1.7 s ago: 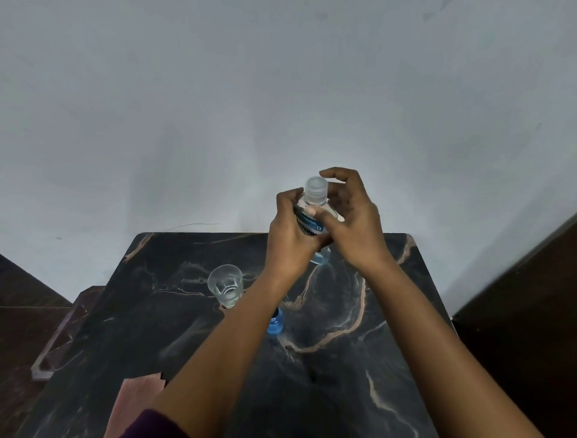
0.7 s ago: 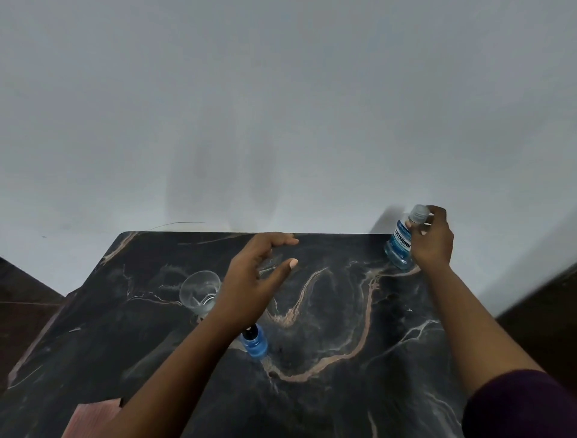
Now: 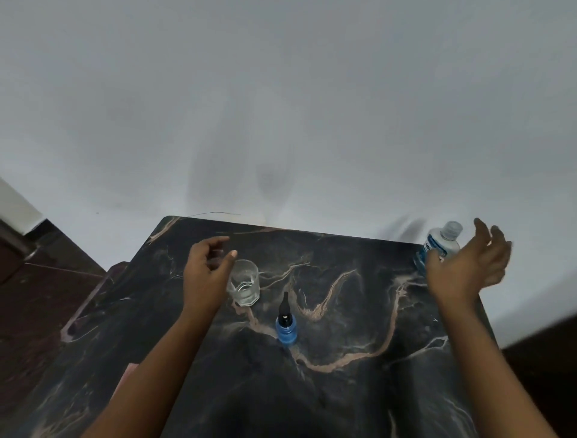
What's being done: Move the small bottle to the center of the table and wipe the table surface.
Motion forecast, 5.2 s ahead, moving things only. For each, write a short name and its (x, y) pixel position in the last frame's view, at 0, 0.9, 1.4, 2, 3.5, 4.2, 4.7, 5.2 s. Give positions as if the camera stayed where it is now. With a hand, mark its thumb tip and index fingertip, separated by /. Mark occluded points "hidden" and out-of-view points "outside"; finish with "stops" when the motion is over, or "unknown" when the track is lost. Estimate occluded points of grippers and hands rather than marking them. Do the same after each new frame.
clear drinking glass: (243, 283) (232, 266) (214, 220) (212, 228) stops
left hand: (235, 255)/(227, 239) (250, 280)/(226, 255) (229, 227)/(213, 213) (226, 237)/(211, 221) (285, 333)/(290, 313) (286, 337)/(291, 314) (281, 345)/(268, 311) (276, 374)/(283, 324)
right hand: (436, 251)/(477, 225) (317, 313)/(301, 301) (314, 311)/(308, 290) (325, 320)/(303, 294) (281, 317)/(282, 306) (287, 306)/(271, 303) (288, 307)/(274, 315) (286, 306)/(273, 314)

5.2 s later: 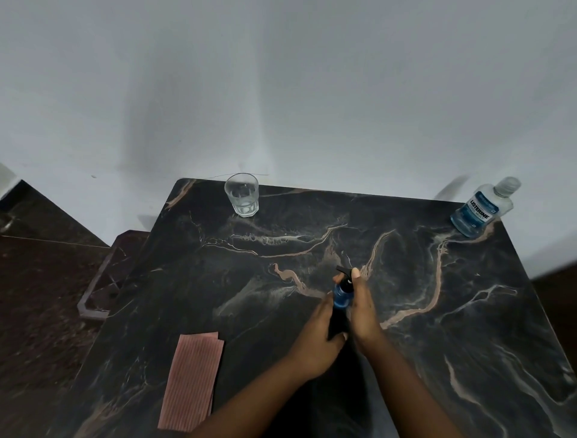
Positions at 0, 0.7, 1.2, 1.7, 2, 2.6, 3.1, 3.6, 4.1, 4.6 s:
folded pink cloth: (191, 380) (191, 380) (191, 380) (191, 380) (191, 380) (191, 380) (207, 382) (201, 371) (271, 292) (287, 280)
left hand: (344, 336)/(344, 287) (347, 340)/(338, 288) (350, 340)/(338, 289) (351, 339)/(337, 289) (352, 340)/(336, 289) (293, 328)/(295, 302) (201, 362)/(207, 339) (190, 361)/(194, 337) (271, 285)/(276, 271) (289, 293)/(296, 274)
right hand: (353, 270)/(331, 278) (353, 270)/(333, 284) (352, 270)/(332, 284) (353, 273)/(331, 277) (351, 273)/(329, 276) (361, 260)/(367, 245) (224, 368)/(210, 341) (209, 397)/(195, 366) (268, 315)/(262, 286) (272, 303)/(283, 276)

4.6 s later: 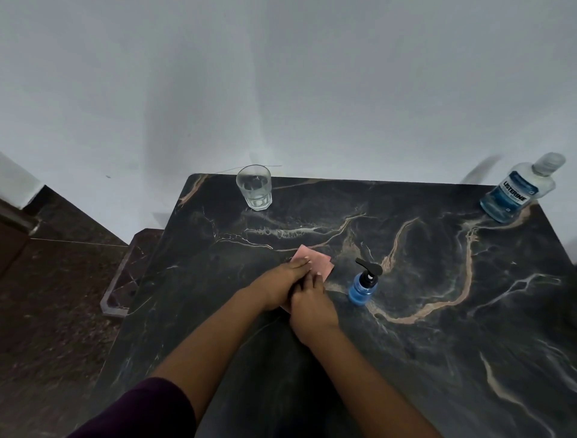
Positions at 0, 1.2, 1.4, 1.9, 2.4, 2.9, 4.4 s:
folded pink cloth: (305, 274) (239, 289) (249, 279) (286, 256) (286, 260) (304, 238) (273, 328)
left hand: (307, 287)/(314, 268) (245, 311)/(240, 278) (261, 263)/(272, 291) (300, 249)/(303, 270) (251, 298)/(238, 257) (241, 317)/(237, 256) (231, 321)/(235, 255)
right hand: (290, 298)/(300, 270) (242, 318)/(230, 284) (256, 306)/(245, 282) (284, 274)/(283, 244) (257, 285)/(253, 262) (303, 251)/(305, 240) (266, 357)/(265, 344)

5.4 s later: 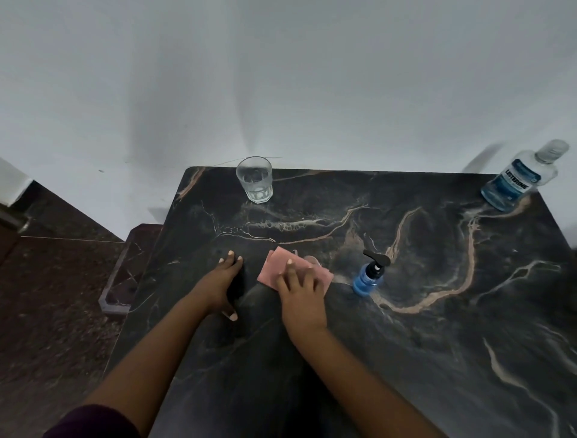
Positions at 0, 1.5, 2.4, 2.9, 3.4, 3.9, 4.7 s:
folded pink cloth: (295, 275) (284, 294) (279, 330) (317, 235) (253, 318) (306, 233) (249, 244)
left hand: (235, 317)/(239, 251) (234, 317)/(238, 252) (233, 318)/(239, 253) (234, 318)/(238, 252) (214, 294)/(233, 254) (275, 263)/(282, 234) (228, 240)/(229, 228)
right hand: (289, 294)/(281, 271) (284, 313)/(276, 286) (276, 367)/(265, 343) (302, 251)/(316, 224) (238, 395)/(229, 364) (293, 245)/(305, 221) (242, 256)/(237, 240)

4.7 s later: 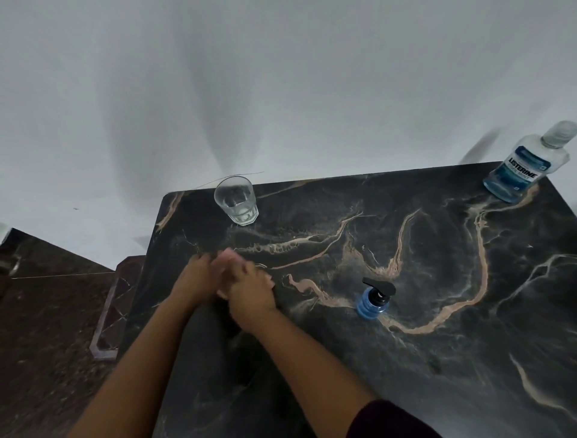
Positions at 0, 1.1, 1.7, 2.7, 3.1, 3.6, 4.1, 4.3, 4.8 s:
folded pink cloth: (238, 274) (253, 257) (207, 381) (209, 395) (300, 276) (209, 420) (305, 272) (311, 279) outside
left hand: (214, 273)/(215, 258) (217, 261)/(217, 256) (238, 254)/(236, 256) (244, 270)/(239, 266) (241, 279)/(234, 265) (239, 284)/(234, 266) (236, 292)/(234, 264) stops
right hand: (232, 289)/(224, 271) (250, 271)/(247, 243) (190, 426)/(176, 417) outside/(193, 434) (293, 293)/(282, 269) outside (296, 291)/(290, 263) (299, 300)/(295, 268) outside

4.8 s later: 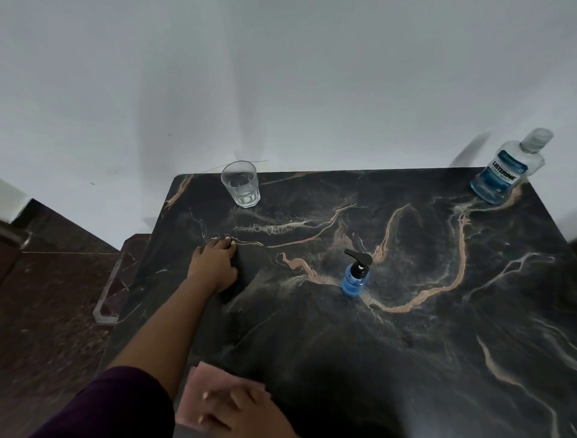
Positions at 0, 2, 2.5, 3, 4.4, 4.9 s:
folded pink cloth: (218, 401) (281, 344) (284, 324) (287, 306) hidden (284, 291)
left hand: (234, 268)/(234, 240) (239, 271)/(255, 258) stops
right hand: (214, 430)/(204, 436) (270, 376)/(251, 365) unknown

